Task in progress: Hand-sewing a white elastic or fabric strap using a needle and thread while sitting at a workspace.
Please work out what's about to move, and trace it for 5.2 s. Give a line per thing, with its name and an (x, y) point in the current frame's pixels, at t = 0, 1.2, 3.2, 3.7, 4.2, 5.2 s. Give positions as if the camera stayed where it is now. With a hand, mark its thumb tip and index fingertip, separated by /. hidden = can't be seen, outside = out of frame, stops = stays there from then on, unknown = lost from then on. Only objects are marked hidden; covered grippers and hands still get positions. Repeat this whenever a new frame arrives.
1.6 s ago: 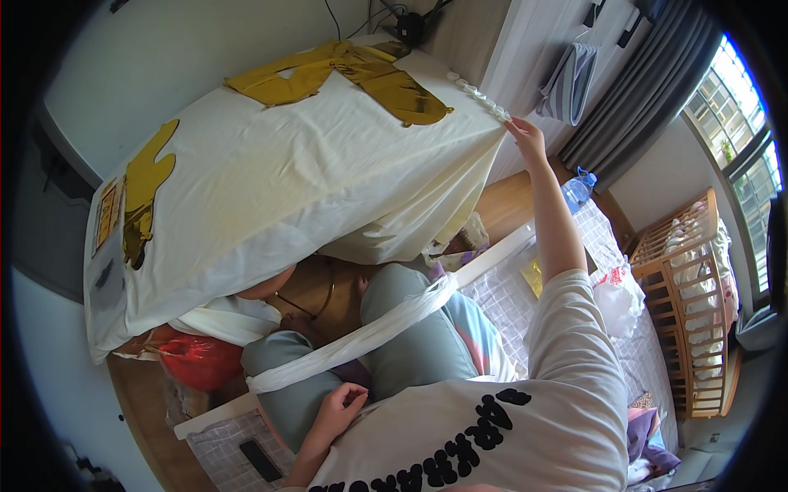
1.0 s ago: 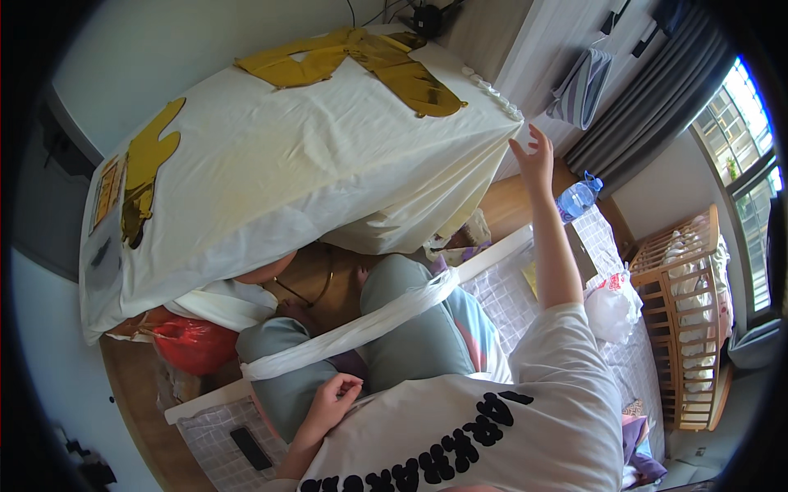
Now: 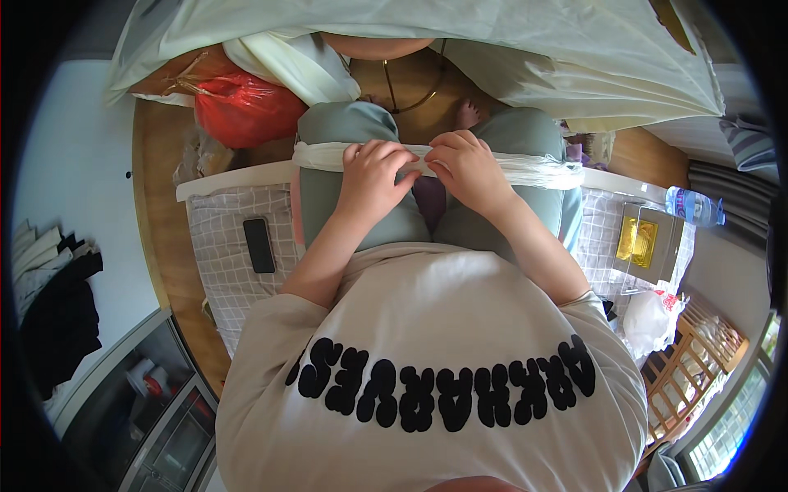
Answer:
white string strands: hidden hidden (392, 118) (389, 134) (384, 126) (449, 181)
left hand: (416, 173)/(412, 162) (420, 169)/(412, 166) (213, 125)/(212, 147) (194, 131)/(191, 162) (192, 135)/(188, 167) (254, 170)/(246, 172)

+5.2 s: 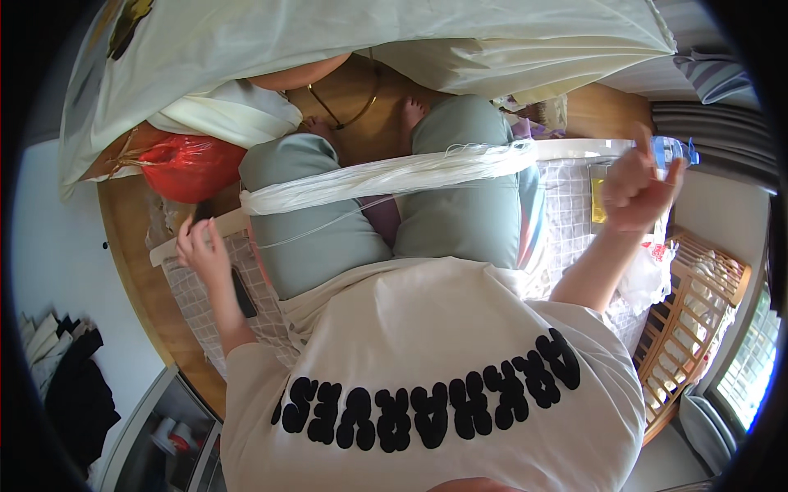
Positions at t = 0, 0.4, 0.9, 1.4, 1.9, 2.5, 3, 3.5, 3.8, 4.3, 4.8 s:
white string strands: (388, 198) (439, 225) (366, 200) (377, 208) (374, 223) (389, 218) (388, 222) (382, 220) (384, 241) (378, 239) (379, 247)
left hand: (210, 226)/(205, 229) (438, 235)/(434, 210) (354, 199)/(381, 201) (371, 205)/(375, 210) (367, 224)/(378, 226) (387, 216)/(384, 221) (384, 231)/(377, 228) (381, 227)/(374, 228) (365, 239)/(368, 255) (366, 242)/(366, 235) (364, 264)/(380, 235)
right hand: (683, 162)/(648, 130) (415, 221)/(391, 177) (396, 208)/(382, 215) (386, 208)/(389, 223) (373, 267)/(382, 264) (399, 267)/(413, 264) (407, 255)/(421, 258) (408, 263)/(423, 263) (407, 258)/(422, 260) (401, 266)/(416, 269) (400, 267)/(414, 271)

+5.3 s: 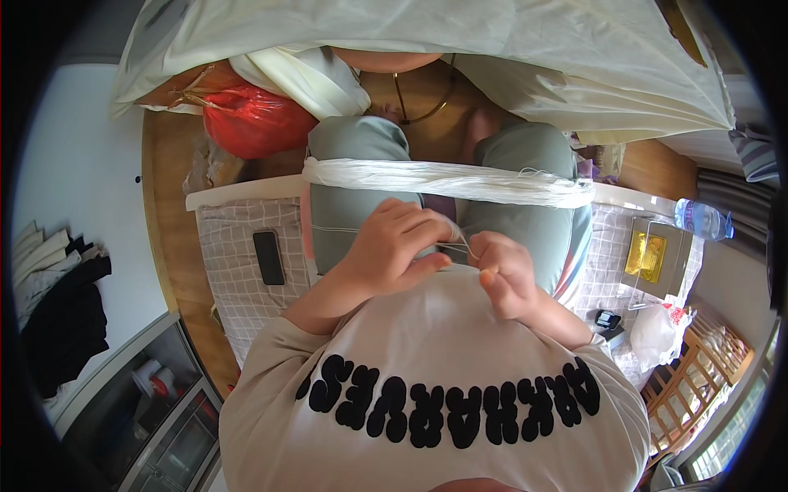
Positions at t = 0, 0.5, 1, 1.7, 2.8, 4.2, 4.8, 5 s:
white string strands: (459, 239) (449, 244) (446, 238) (440, 260) (463, 213) (471, 276) (479, 241) (480, 230)
left hand: (438, 263)/(450, 241) (426, 256)/(424, 266) (424, 239)/(425, 236) (403, 252)/(443, 265) (462, 228)/(476, 215) (465, 281)/(475, 275) (468, 245)/(445, 226) (466, 233)/(449, 216)
right hand: (480, 273)/(488, 277) (479, 269)/(490, 272) (475, 260)/(487, 267) (472, 267)/(488, 272) (458, 249)/(463, 245) (482, 274)/(491, 266) (491, 251)/(481, 232) (491, 231)/(488, 216)

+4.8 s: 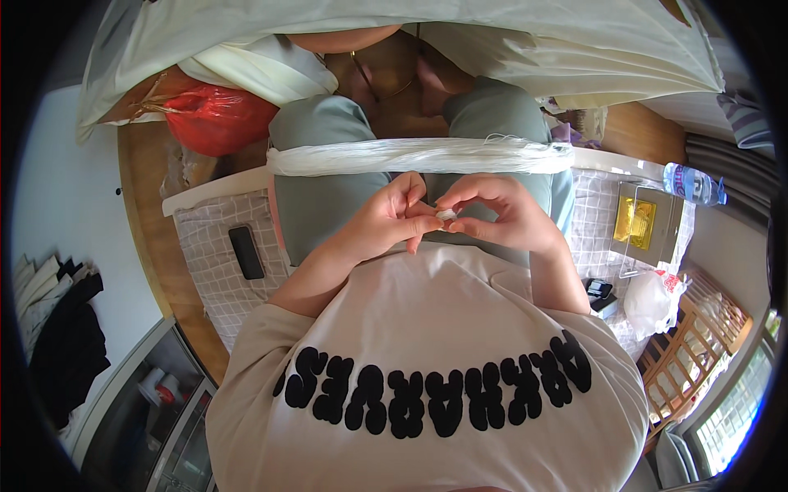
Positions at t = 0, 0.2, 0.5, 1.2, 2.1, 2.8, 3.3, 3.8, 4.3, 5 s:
white string strands: (446, 216) (445, 206) (577, 97) hidden hidden (698, 55) hidden hidden hidden hidden
left hand: (434, 222)/(408, 204) (431, 209)/(412, 193) (424, 188)/(419, 181) (435, 205)/(430, 202) (439, 207)/(437, 203) (335, 166)/(312, 133) (327, 165)/(310, 139) stops
right hand: (460, 226)/(446, 208) (458, 205)/(453, 190) (599, 106)/(602, 93) unknown

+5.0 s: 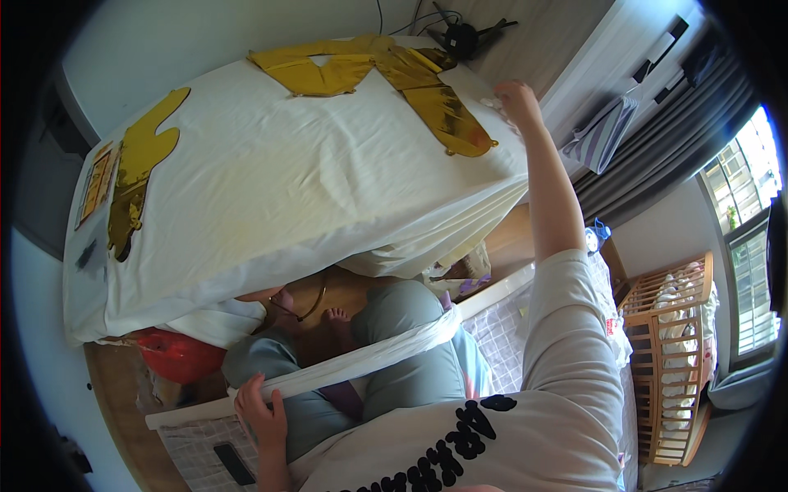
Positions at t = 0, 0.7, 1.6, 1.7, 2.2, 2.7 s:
long bundle of white strings: (353, 364) (345, 371) (330, 380) stops
left hand: (276, 393)/(261, 378) (274, 399)/(268, 397) (281, 409)/(271, 397) (290, 403)/(282, 392) (318, 386)/(312, 378) (319, 382)/(316, 381)
right hand: (504, 93)/(498, 88) (411, 357)/(408, 337) (380, 368)/(372, 362) (360, 375)/(354, 369) (333, 376)/(330, 371) (334, 377)/(329, 372)

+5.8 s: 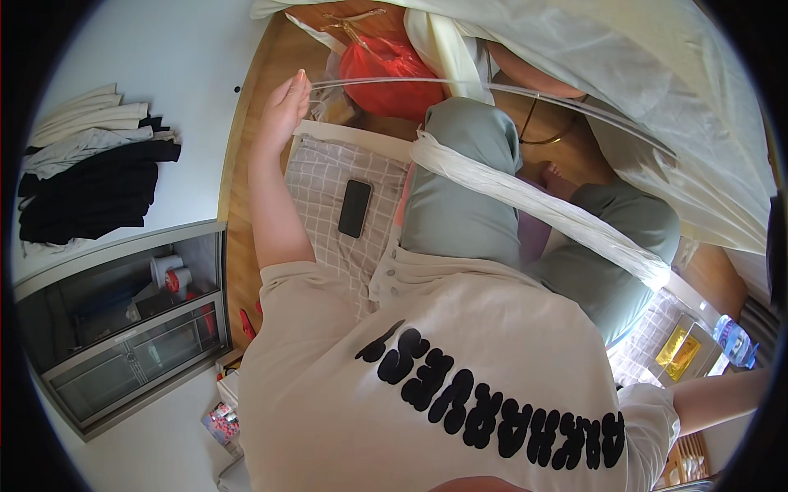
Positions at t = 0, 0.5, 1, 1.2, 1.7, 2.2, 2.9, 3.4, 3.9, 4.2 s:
white string strands: (492, 87) (525, 218) (584, 249) (605, 265) (557, 218) (559, 228) (557, 263) (545, 244) (544, 247) (550, 230)
left hand: (301, 72)/(303, 97) (319, 125)/(322, 137) (342, 112)/(331, 91) (556, 260)/(569, 221) (552, 232)/(569, 236) (549, 225)/(546, 243) (547, 267)/(538, 270) (526, 206)/(545, 233) (525, 219)/(528, 252) (523, 208)/(557, 231)

